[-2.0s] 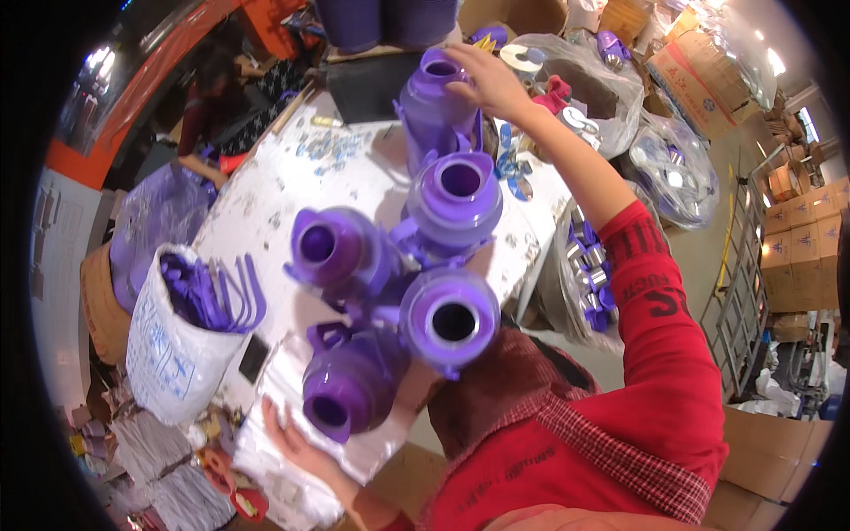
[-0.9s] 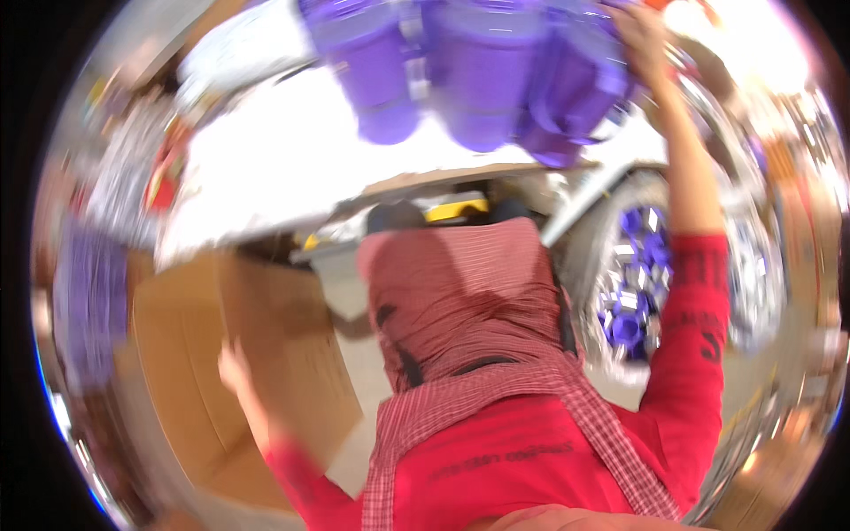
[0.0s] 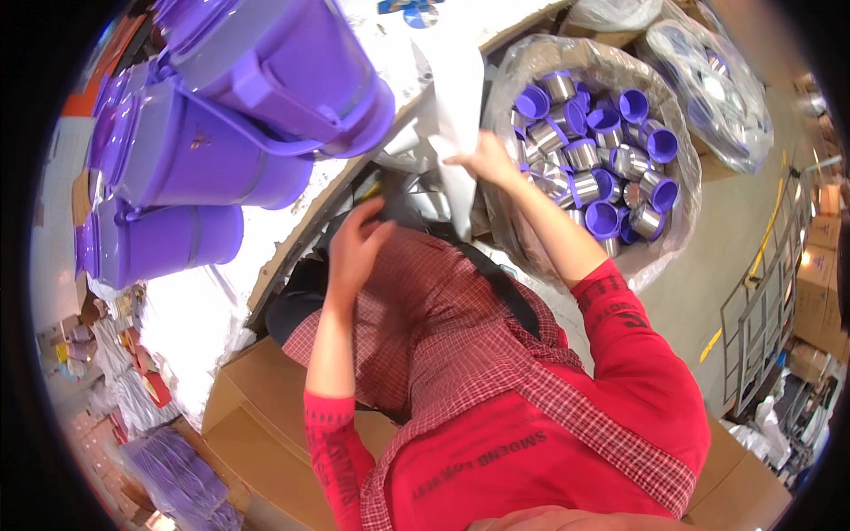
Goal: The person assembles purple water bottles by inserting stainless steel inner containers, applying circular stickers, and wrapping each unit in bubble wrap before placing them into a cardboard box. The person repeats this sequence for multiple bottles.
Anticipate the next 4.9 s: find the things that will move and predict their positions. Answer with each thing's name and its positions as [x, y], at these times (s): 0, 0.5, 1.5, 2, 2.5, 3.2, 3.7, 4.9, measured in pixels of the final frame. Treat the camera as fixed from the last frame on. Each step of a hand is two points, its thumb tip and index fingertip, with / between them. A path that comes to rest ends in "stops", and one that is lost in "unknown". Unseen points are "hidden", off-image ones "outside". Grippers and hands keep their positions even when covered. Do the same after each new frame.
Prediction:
white backing paper: [454, 113] [393, 96] [373, 113] [386, 119] [404, 150] [502, 52] hidden [442, 125]
left hand: [393, 225]/[375, 198] [399, 140]/[409, 141] [385, 174]/[379, 157] [401, 163]/[400, 152] [391, 173]/[391, 161] [341, 216]/[348, 216] [343, 205]/[354, 200] [379, 178]/[387, 173]
right hand: [444, 161]/[447, 144] [442, 185]/[438, 160] [471, 238]/[456, 245] [470, 242]/[477, 197] [454, 163]/[441, 147] [566, 47]/[558, 36] [408, 110]/[412, 109] [453, 70]/[464, 48]

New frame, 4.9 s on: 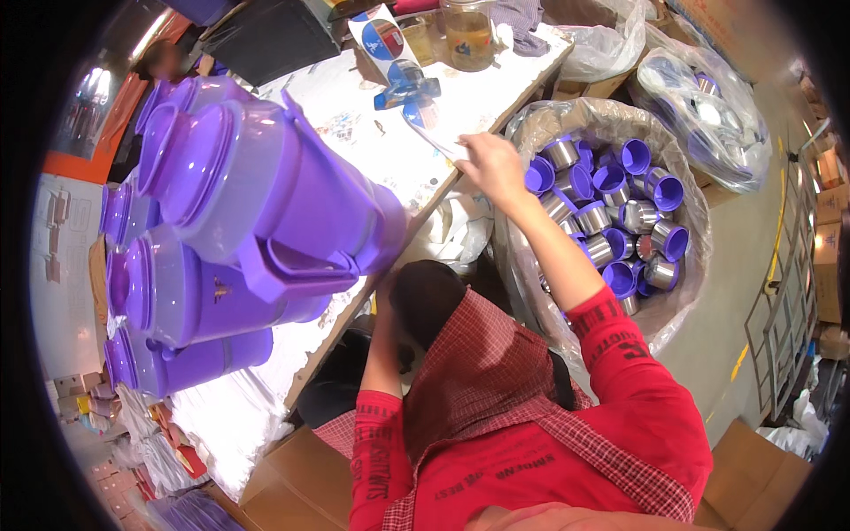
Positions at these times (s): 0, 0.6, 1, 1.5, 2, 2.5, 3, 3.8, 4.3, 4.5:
purple thermos bottle: [272, 192] [272, 192] [272, 192] [272, 192] [272, 192] [272, 192] [272, 192] [272, 192] [272, 192] [278, 219]
strip of round stickers: [414, 109] [414, 136] [422, 152] [443, 176] [447, 168] [454, 159] [436, 181] [430, 149] [443, 168] [442, 175]
round blue and silver sticker: hidden hidden hidden hidden hidden hidden [463, 271] [459, 238] [499, 295] [497, 369]
left hand: [397, 272]/[405, 265] [437, 240]/[437, 210] [451, 211]/[450, 200] [493, 300]/[495, 281] [478, 283]/[475, 258] [474, 278]/[461, 254] [460, 259]/[457, 243] [459, 239]/[458, 235] [207, 233]/[184, 201] [177, 171]/[161, 170]
right hand: [457, 167]/[465, 142] [471, 215]/[469, 209] [419, 129]/[403, 104] [419, 95]/[409, 72] [460, 262]/[453, 255] [478, 240]/[473, 235] [469, 248]/[463, 239] [471, 230]/[474, 223] [506, 298]/[511, 291] [519, 385]/[516, 379]

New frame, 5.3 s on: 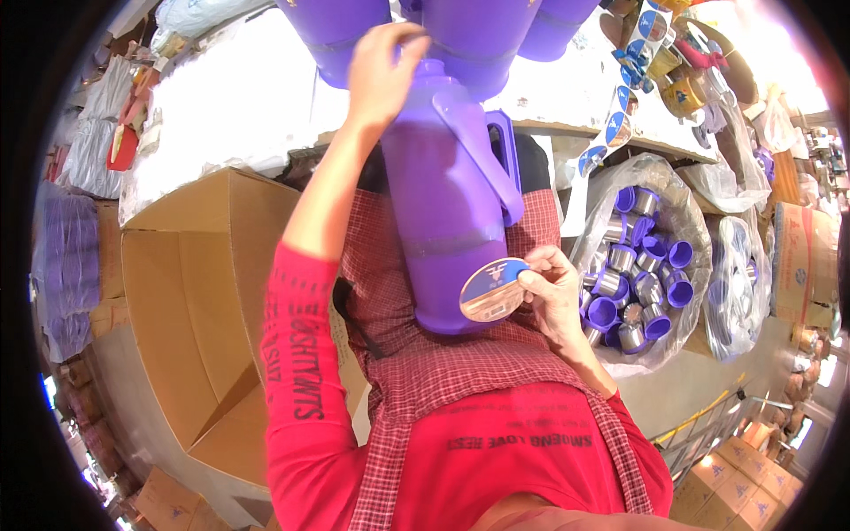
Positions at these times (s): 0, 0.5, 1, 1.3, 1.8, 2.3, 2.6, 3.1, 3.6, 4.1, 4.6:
purple thermos bottle: [449, 199] [446, 204] [446, 204] [446, 204] [439, 209] [433, 215] [450, 205] [468, 200] [485, 213] [458, 207] [458, 201]
round blue and silver sticker: [494, 289] [466, 285] [462, 281] [465, 279] [415, 267] hidden hidden hidden hidden hidden hidden
steel cup lid with purple rim: hidden hidden hidden hidden hidden hidden [558, 256] [543, 202] [490, 67] [459, 94] [460, 92]
left hand: [417, 51]/[414, 44] [440, 294]/[412, 255] [435, 289]/[404, 253] [435, 284]/[407, 255] [420, 56]/[406, 43] [370, 65]/[378, 63] [401, 71]/[400, 71] [437, 77]/[445, 66] [447, 48]/[436, 22] [424, 82]/[417, 48] [405, 83]/[400, 59]
right hand: [522, 273]/[530, 256] [493, 275]/[502, 257] [490, 272]/[502, 255] [493, 272]/[511, 245] [552, 283]/[569, 252] [579, 278]/[593, 269] [557, 252]/[580, 251] [575, 252]/[568, 247] [553, 58]/[535, 26] [498, 63]/[477, 41] [473, 40]/[438, 37]

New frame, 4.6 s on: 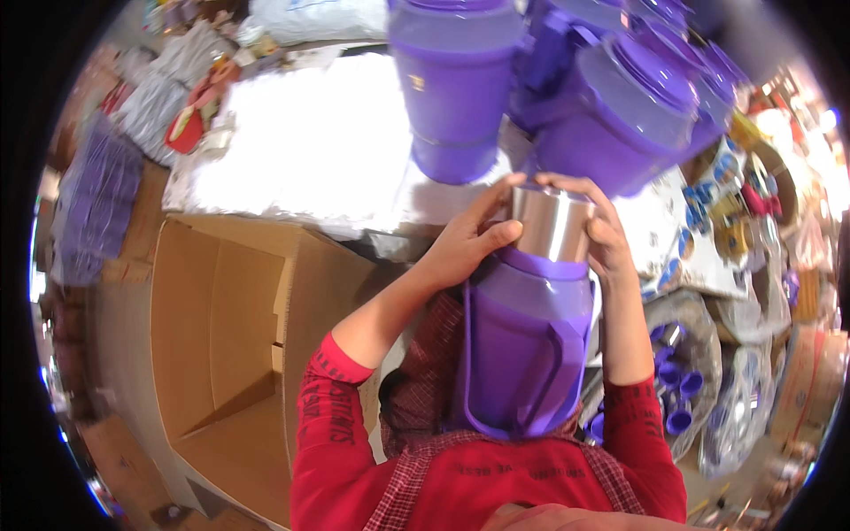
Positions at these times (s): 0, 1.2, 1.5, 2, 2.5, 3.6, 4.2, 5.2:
purple thermos bottle: [525, 342] [511, 343] [511, 343] [487, 326] [339, 287] [361, 293] hidden hidden
purple thermos bottle: [454, 82] [454, 82] [454, 82] [454, 82] [454, 82] [406, 63] [502, 332] [515, 323]
strip of round stickers: [680, 250] [680, 250] [680, 250] [680, 250] [680, 250] [680, 250] [668, 276] [676, 268]
steel cup lid with purple rim: [550, 228] [528, 221] [528, 221] [499, 207] [159, 273] [360, 279] hidden hidden
clear plastic bag: hidden [444, 172] [500, 229] [496, 331] [332, 296] [360, 287] hidden hidden
left hand: [510, 219]/[505, 180] [461, 176]/[474, 181] [419, 256]/[432, 258] [494, 284]/[488, 254] [264, 347]/[261, 330] [353, 301]/[351, 300] [500, 199]/[494, 190] [438, 192]/[432, 173]
right hand: [596, 219]/[553, 180] [516, 175]/[502, 172] [592, 271]/[578, 286] [518, 456]/[510, 449] [512, 358]/[530, 309] outside [685, 261]/[682, 263] [659, 320]/[662, 323]

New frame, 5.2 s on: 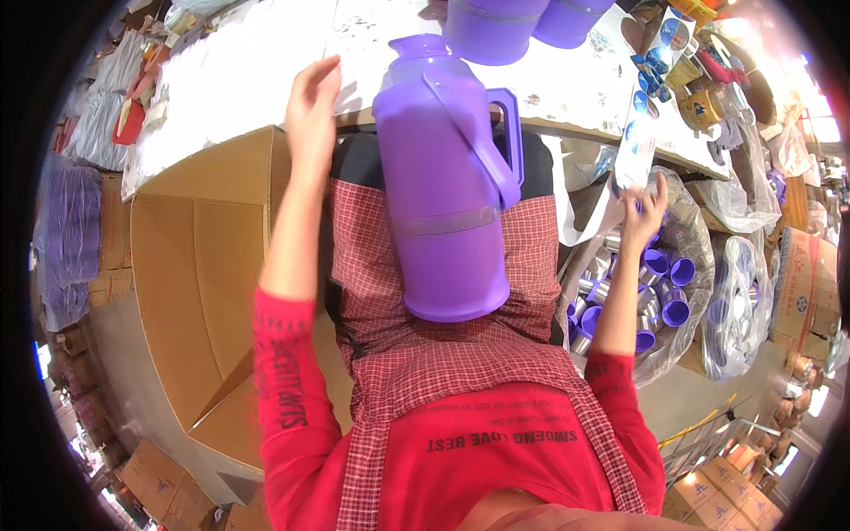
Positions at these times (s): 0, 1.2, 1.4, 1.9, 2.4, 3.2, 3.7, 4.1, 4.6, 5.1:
purple thermos bottle: [445, 186] [445, 186] [445, 186] [412, 187] [440, 205] [457, 186] [453, 177] [458, 191] [444, 170] [452, 185]
round blue and silver sticker: [635, 179] [457, 263] [454, 263] [389, 252] hidden hidden hidden hidden hidden hidden
steel cup lid with purple rim: hidden hidden hidden hidden [605, 266] [458, 57] [455, 66] [473, 71] [438, 61] [451, 60]
clear plastic bag: hidden hidden hidden hidden hidden hidden hidden hidden [303, 81] [325, 71]
left hand: [336, 69]/[334, 59] [439, 270]/[407, 228] [428, 265]/[399, 230] [396, 29]/[382, 30] [376, 57]/[394, 58] [432, 60]/[435, 26] [433, 79]/[430, 41] [453, 86]/[450, 45] [297, 30]/[290, 35] [328, 31]/[341, 35]
right hand: [629, 188]/[633, 190] [489, 259]/[511, 242] [500, 247]/[522, 231] [586, 282]/[602, 267] [620, 270]/[621, 263] [510, 56]/[482, 27] [487, 61]/[479, 36] [510, 60]/[502, 47] [474, 48]/[471, 38] [491, 66]/[479, 64]

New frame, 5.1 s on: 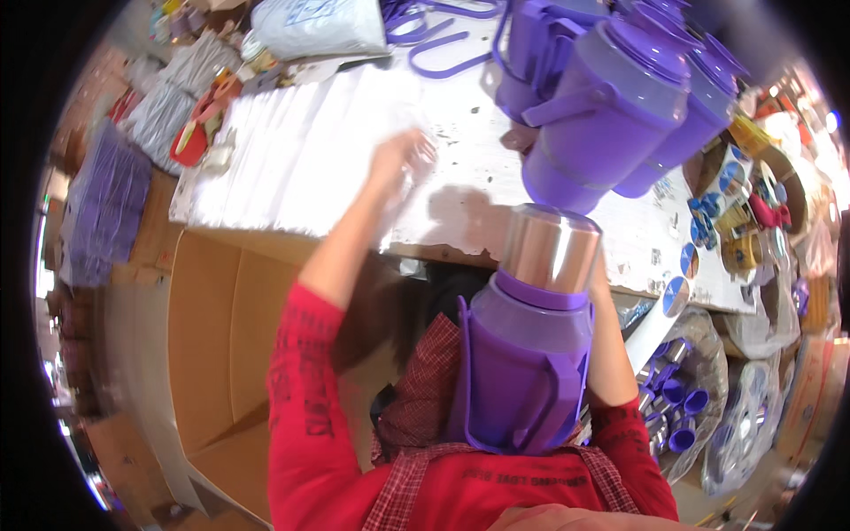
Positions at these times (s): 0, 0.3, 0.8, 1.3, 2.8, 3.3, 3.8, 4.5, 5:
purple thermos bottle: [525, 361] [525, 361] [525, 361] [487, 367] [316, 304] stops
purple thermos bottle: [608, 113] [608, 113] [608, 113] [608, 113] [638, 165] [565, 409] [517, 358] [494, 372] [494, 372]
strip of round stickers: [676, 292] [676, 292] [676, 292] [676, 292] [676, 292] [676, 292] [664, 290] [673, 284] [672, 345]
round blue and silver sticker: hidden [676, 295] [676, 295] [676, 295] [676, 295] [670, 293] [664, 291] [675, 281] [576, 450]
steel cup lid with purple rim: [549, 255] [549, 255] [549, 255] [510, 236] [306, 290] stops
clear plastic bag: [396, 166] [466, 175] [487, 321] [483, 348] [312, 299] stops
left hand: [410, 139]/[422, 147] [487, 190]/[499, 193] [417, 422]/[420, 416] [469, 294]/[467, 248] [330, 333]/[329, 326] [602, 282]/[592, 187] [468, 202]/[455, 198] [389, 265]/[392, 253] [455, 435]/[456, 396]
right hand: [565, 226]/[553, 217] [558, 210]/[544, 203] [555, 426]/[548, 421] [489, 471]/[486, 450] [762, 146]/[763, 130] [659, 281]/[647, 252] [667, 274]/[676, 267] [680, 262]/[684, 261] [600, 444]/[625, 414]

